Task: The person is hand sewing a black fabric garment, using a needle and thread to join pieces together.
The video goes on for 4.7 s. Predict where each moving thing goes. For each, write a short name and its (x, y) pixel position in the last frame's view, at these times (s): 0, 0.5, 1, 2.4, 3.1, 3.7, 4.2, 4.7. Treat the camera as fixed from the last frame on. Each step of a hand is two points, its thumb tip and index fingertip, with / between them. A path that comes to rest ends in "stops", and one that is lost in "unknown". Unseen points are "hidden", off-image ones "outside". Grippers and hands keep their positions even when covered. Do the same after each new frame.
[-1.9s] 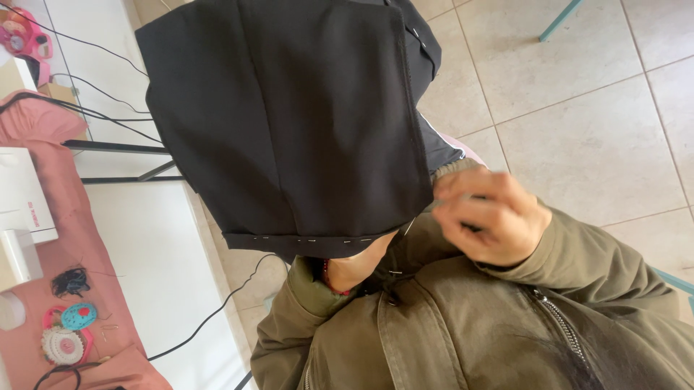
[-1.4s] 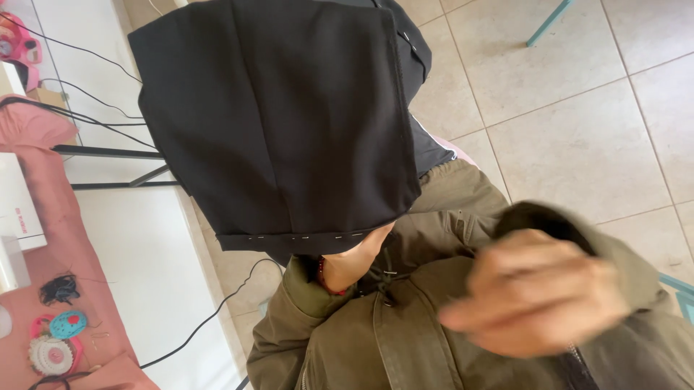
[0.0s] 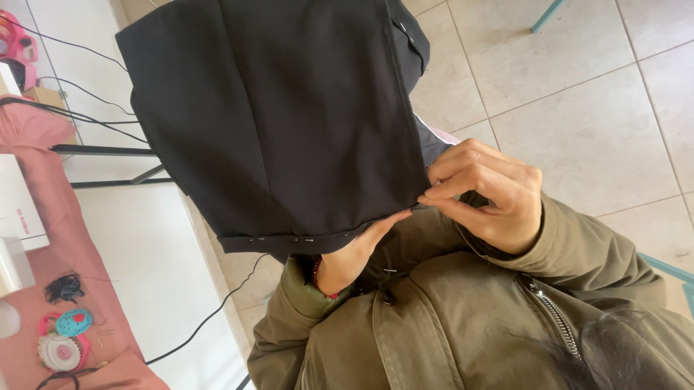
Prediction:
sewing needle with thread: (418, 206) (412, 208) (406, 211) (424, 223) (420, 203) (417, 199) hidden hidden
left hand: (396, 222)/(403, 204) (400, 222)/(407, 201) (395, 213)/(403, 198) (390, 198)/(393, 191) (388, 200)/(393, 190) (389, 197)/(396, 192) (394, 207)/(397, 193) (393, 216)/(398, 190)
right hand: (422, 199)/(441, 195) (424, 205)/(439, 200) (413, 212)/(425, 209) (417, 205)/(442, 212) (423, 186)/(437, 193) (418, 184)/(435, 189) (629, 208)/(648, 193) (638, 200)/(636, 199)

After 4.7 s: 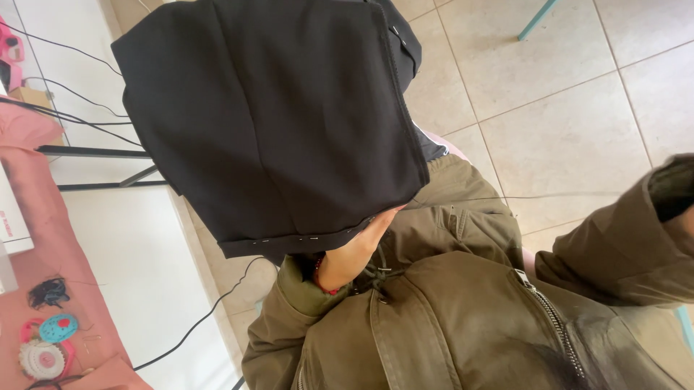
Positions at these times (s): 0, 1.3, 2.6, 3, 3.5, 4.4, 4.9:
left hand: (386, 216)/(391, 191) (390, 212)/(391, 193) (388, 218)/(390, 202) stops
right hand: (618, 194)/(616, 193) (429, 179)/(427, 177) (433, 191)/(425, 184) (439, 203)/(423, 184) (434, 196)/(422, 187) (437, 202)/(422, 185) (435, 196)/(421, 187)

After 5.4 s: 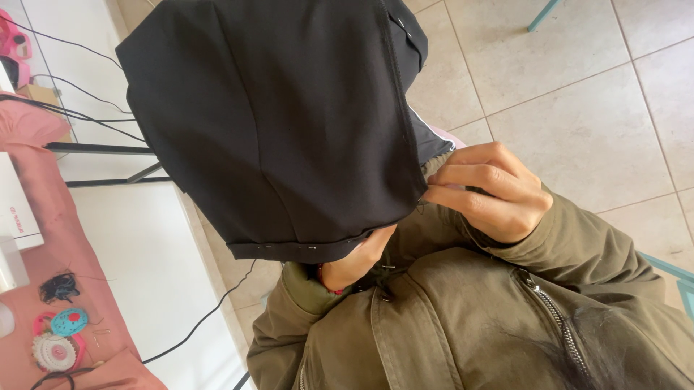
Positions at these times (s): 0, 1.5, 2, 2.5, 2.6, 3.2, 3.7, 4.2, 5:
sewing needle with thread: (420, 200) (407, 248) hidden hidden hidden (460, 162) (445, 165) (428, 201) (425, 200)
left hand: (396, 214)/(403, 199) (396, 199)/(392, 188) (392, 198)/(394, 184) (393, 200)/(400, 189) (393, 201)/(399, 191) (405, 218)/(411, 200) (411, 204)/(408, 162) (412, 195)/(414, 155) (394, 198)/(417, 168)
right hand: (446, 200)/(431, 187) (425, 268)/(423, 272) unknown

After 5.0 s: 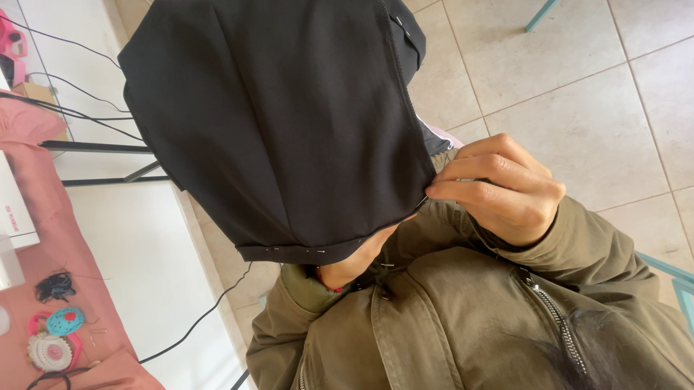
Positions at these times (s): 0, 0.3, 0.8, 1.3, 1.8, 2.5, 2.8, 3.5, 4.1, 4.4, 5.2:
left hand: (391, 199)/(414, 169) (388, 199)/(407, 165) (361, 181)/(398, 164) (412, 212)/(416, 174) (409, 195)/(412, 160) (354, 180)/(356, 159) (352, 183)/(354, 162) (350, 189)/(352, 168) stops
right hand: (440, 189)/(434, 185) (440, 189)/(434, 184) (437, 193)/(433, 188) (437, 193)/(430, 187) (438, 195)/(431, 189) (441, 197)/(430, 190) (436, 199)/(429, 193) (436, 202)/(427, 194) (442, 191)/(433, 187) (437, 198)/(433, 193) (437, 198)/(429, 190)

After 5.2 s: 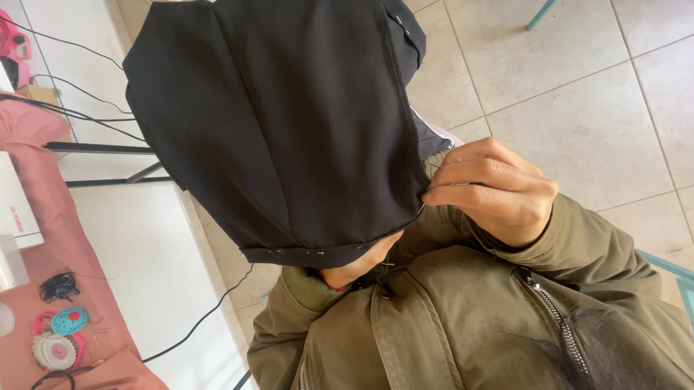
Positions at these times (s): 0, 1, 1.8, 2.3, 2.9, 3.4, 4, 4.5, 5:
sewing needle with thread: (420, 209) (419, 208) (421, 208) (418, 214) (422, 208) (421, 210) (409, 227) hidden hidden
left hand: (355, 192)/(355, 173) (354, 193)/(354, 175) (353, 194)/(353, 176) (353, 193)/(353, 175) (356, 191)/(356, 173) (354, 194)/(353, 176) (400, 211)/(397, 183) (401, 212)/(402, 190) (397, 216)/(407, 189)
right hand: (439, 198)/(430, 190) (449, 211)/(431, 191) (440, 196)/(432, 191) (442, 206)/(432, 195) (444, 202)/(434, 190) (444, 200)/(433, 191) (430, 215)/(428, 210) (459, 309)/(462, 323) (626, 344)/(625, 356)

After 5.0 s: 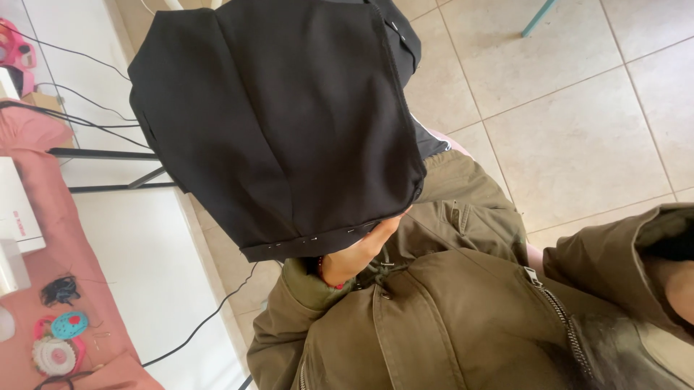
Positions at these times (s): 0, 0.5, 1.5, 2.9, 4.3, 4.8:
left hand: (394, 218)/(403, 192) (399, 218)/(408, 194) (407, 214)/(397, 177) (365, 201)/(360, 176) unknown
right hand: (614, 336)/(615, 348) (554, 228)/(547, 221) (446, 186)/(457, 171) (449, 196)/(435, 187) (437, 195)/(431, 190) (437, 199)/(428, 196)

